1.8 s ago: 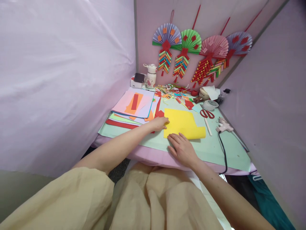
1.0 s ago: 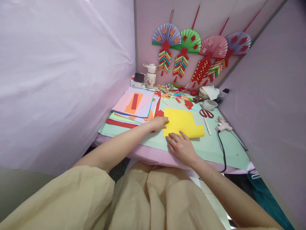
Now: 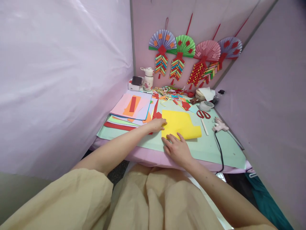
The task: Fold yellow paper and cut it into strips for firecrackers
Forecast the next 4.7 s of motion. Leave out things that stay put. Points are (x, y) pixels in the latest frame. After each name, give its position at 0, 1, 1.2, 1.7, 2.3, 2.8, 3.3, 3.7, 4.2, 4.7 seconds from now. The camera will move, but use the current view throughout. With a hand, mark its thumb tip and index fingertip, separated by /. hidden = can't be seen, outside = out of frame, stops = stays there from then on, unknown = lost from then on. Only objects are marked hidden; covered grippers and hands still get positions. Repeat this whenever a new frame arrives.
left hand: (163, 129)/(167, 124) (162, 141)/(165, 136) (162, 143)/(166, 135) (163, 144)/(166, 135) unknown
right hand: (166, 145)/(162, 139) (166, 147)/(163, 139) (165, 148)/(166, 134) (168, 150)/(168, 135) (171, 150)/(171, 135) (179, 150)/(178, 136) unknown

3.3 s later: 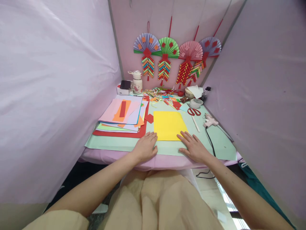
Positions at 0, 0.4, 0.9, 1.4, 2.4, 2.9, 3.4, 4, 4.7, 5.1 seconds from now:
left hand: (156, 146)/(158, 137) (159, 148)/(159, 138) (166, 157)/(166, 137) stops

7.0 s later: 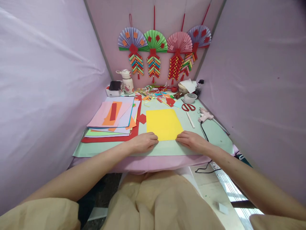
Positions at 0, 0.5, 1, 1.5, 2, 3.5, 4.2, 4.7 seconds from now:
right hand: (180, 142)/(175, 142) (191, 141)/(184, 141) (192, 141)/(186, 139) (170, 144)/(165, 143) (180, 142)/(175, 142) (191, 141)/(188, 140) (177, 135)/(172, 132) (169, 133)/(164, 131)

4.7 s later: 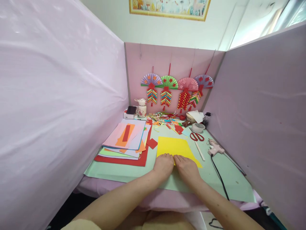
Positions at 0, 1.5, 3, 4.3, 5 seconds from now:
yellow paper sheet: (175, 151) (180, 150) (180, 148) (177, 141) (177, 143)
left hand: (169, 162)/(172, 159) (168, 168)/(169, 157) (163, 157)/(160, 143) (170, 159)/(170, 152) (169, 159)/(170, 151)
right hand: (179, 162)/(174, 159) (210, 166)/(203, 159) (198, 161)/(199, 159) (195, 157)/(195, 155) (196, 156)/(194, 157)

